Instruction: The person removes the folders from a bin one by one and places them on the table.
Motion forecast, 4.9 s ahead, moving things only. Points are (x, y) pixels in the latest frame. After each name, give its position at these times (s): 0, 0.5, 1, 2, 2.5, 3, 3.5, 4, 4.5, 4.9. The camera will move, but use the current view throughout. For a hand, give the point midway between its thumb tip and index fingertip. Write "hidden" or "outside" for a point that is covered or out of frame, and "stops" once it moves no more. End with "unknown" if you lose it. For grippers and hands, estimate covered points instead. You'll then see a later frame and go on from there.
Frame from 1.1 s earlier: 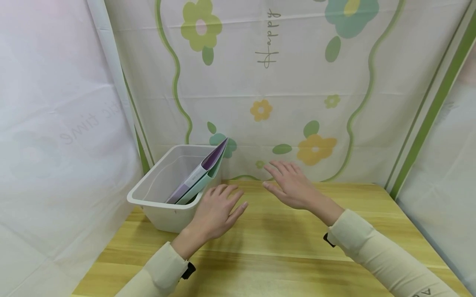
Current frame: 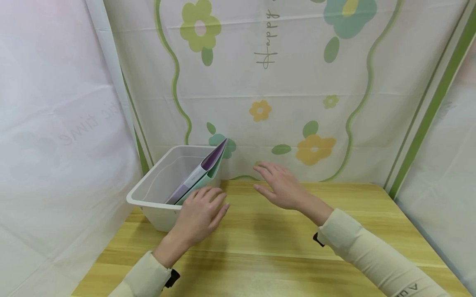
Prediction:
left hand: (226, 203) (215, 203) (208, 205) (191, 207) (185, 209) (181, 209) (178, 215) stops
right hand: (254, 178) (252, 176) (248, 175) (226, 173) (219, 171) (215, 170) (211, 169) (204, 172) (203, 171) (200, 169)

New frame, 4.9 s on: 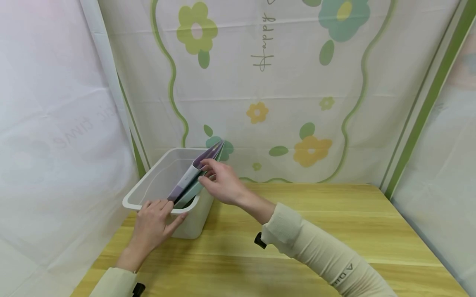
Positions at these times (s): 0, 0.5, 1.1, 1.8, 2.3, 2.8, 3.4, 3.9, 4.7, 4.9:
purple folder: (190, 172) (187, 170) (185, 168) (189, 164) (188, 163) (186, 162) (188, 161) (183, 158) (181, 150) (185, 148)
right hand: (198, 171) (194, 167) (189, 163) (189, 159) (187, 159) (185, 157) (189, 154) (183, 153) (186, 147) (192, 144)

